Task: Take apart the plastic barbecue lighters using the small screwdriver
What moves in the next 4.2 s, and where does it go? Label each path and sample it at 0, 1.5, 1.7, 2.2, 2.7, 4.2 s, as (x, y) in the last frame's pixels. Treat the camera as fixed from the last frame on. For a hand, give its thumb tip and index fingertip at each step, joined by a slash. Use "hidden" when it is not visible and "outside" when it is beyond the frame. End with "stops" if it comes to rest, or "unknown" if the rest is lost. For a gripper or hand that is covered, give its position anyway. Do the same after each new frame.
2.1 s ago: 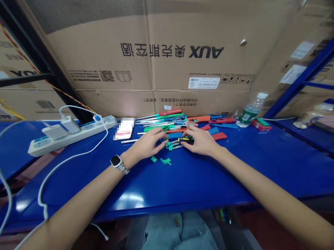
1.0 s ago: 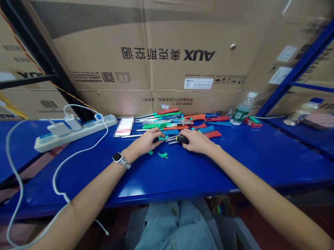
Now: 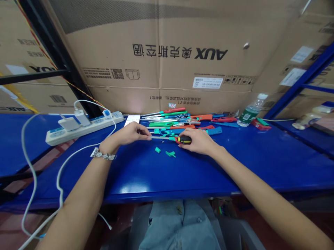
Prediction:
black and yellow screwdriver: (182, 140) (191, 126) (191, 126) (191, 128) (191, 128) (177, 122)
red barbecue lighter with green collar: (172, 139) (160, 143) (159, 144) (159, 144) (157, 144) (158, 147)
left hand: (152, 140)/(151, 139) (166, 145)/(169, 143) (166, 145)/(167, 143) (165, 148)/(168, 142) (165, 149)/(164, 145) (173, 147)/(173, 145)
right hand: (180, 145)/(179, 139) (185, 114)/(182, 126) (188, 113)/(183, 128) (187, 115)/(184, 129) (187, 115)/(184, 128) (166, 121)/(173, 125)

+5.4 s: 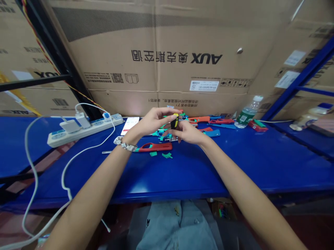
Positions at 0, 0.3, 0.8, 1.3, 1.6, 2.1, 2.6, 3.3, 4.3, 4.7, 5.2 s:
left hand: (177, 117)/(180, 116) (179, 119)/(172, 118) (173, 115)/(176, 115) (177, 114)/(169, 117) (175, 112)/(177, 116) (176, 114)/(179, 112) (175, 115)/(179, 112) (177, 118)/(180, 114) (179, 119)/(172, 117) stops
right hand: (164, 133)/(166, 135) (162, 132)/(169, 127) (165, 133)/(165, 132) (163, 130)/(174, 130) (166, 131)/(173, 130) (165, 128)/(174, 130) (164, 129)/(171, 133) (164, 131)/(170, 131) (165, 128)/(171, 129) (165, 129)/(168, 129) (164, 130)/(172, 130)

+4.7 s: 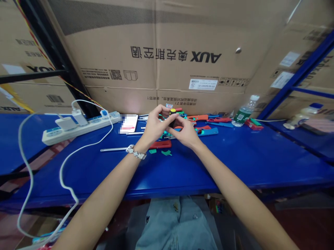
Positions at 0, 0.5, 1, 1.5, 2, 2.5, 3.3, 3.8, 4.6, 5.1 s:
left hand: (178, 114)/(172, 114) (176, 114)/(171, 113) (180, 115)/(177, 116) (178, 113)/(171, 112) (177, 115)/(172, 111) (175, 114)/(171, 111) (177, 114)/(171, 113) (178, 116)/(172, 115) (176, 117)/(175, 115) (164, 118)/(162, 121)
right hand: (165, 127)/(168, 126) (164, 127)/(171, 128) (163, 127)/(166, 124) (163, 126)/(171, 128) (164, 125)/(171, 127) (164, 127)/(171, 130) (164, 128)/(170, 128) (164, 128)/(168, 126) (165, 129)/(168, 129) (172, 122)/(171, 123)

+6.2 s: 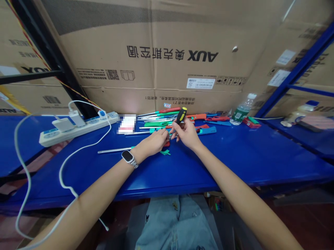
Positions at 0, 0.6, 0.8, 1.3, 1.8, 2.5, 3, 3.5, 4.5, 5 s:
black and yellow screwdriver: (180, 119) (180, 119) (179, 119) (179, 119) (182, 119) (180, 120) (180, 119) (174, 120) (171, 118) (167, 117)
small flat green plastic piece: (151, 151) (151, 151) (151, 151) (154, 161) stops
left hand: (168, 140)/(167, 142) (169, 141)/(167, 142) (169, 142)/(168, 144) (167, 139)/(169, 142) (169, 139)/(169, 142) (167, 141)/(170, 140) (168, 148)/(170, 139) (167, 146)/(171, 139) (174, 114)/(177, 111) (175, 112)/(168, 110)
right hand: (170, 122)/(174, 122) (171, 122)/(174, 122) (171, 122)/(174, 123) (170, 123)/(173, 124) (172, 121)/(176, 123) (171, 123)/(175, 124) (170, 123)/(174, 124) (166, 127)/(170, 126) (163, 124)/(171, 125) (160, 125)/(171, 125)

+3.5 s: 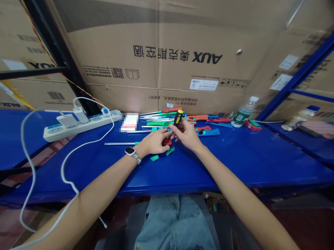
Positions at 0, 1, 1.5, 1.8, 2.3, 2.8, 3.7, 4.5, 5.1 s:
black and yellow screwdriver: (177, 120) (174, 117) (171, 117) (172, 120) (173, 119) (171, 120) (178, 118) (181, 134) (186, 133)
left hand: (169, 146)/(173, 138) (178, 113)/(180, 111) (179, 112)/(172, 110) (179, 115)/(178, 115) (178, 114)/(176, 112) (178, 113)/(173, 112) (167, 126)/(167, 128) (167, 139)/(169, 141) (169, 137)/(170, 141)
right hand: (169, 126)/(172, 125) (166, 124)/(174, 125) (163, 124)/(174, 124) (165, 127)/(170, 127) (166, 126)/(171, 125) (165, 126)/(171, 125) (170, 123)/(170, 123) (179, 136)/(182, 137) (182, 133)/(186, 132)

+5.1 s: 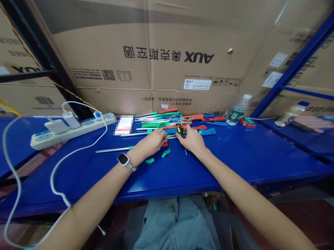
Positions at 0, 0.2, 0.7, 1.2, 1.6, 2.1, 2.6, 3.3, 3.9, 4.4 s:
black and yellow screwdriver: (181, 134) (182, 137) (184, 149) (184, 149) (184, 149) hidden hidden hidden hidden hidden
red barbecue lighter with green collar: (146, 147) (145, 144) (149, 135) (155, 132) (157, 125) (182, 154) (173, 160) stops
left hand: (164, 139)/(165, 142) (167, 136)/(167, 140) (168, 126)/(166, 128) (171, 127)/(169, 128) (174, 121)/(168, 126) (170, 120)/(167, 128) (165, 131)/(164, 136) (165, 128)/(164, 134) (164, 128)/(160, 136) (166, 131)/(165, 135)
right hand: (178, 134)/(182, 132) (171, 139)/(172, 133) (164, 134)/(164, 129) (165, 134)/(166, 129) (170, 125)/(172, 123) (173, 116)/(166, 131) (163, 123)/(166, 130) (164, 120)/(165, 127) (162, 123)/(164, 129) (166, 123)/(165, 130)

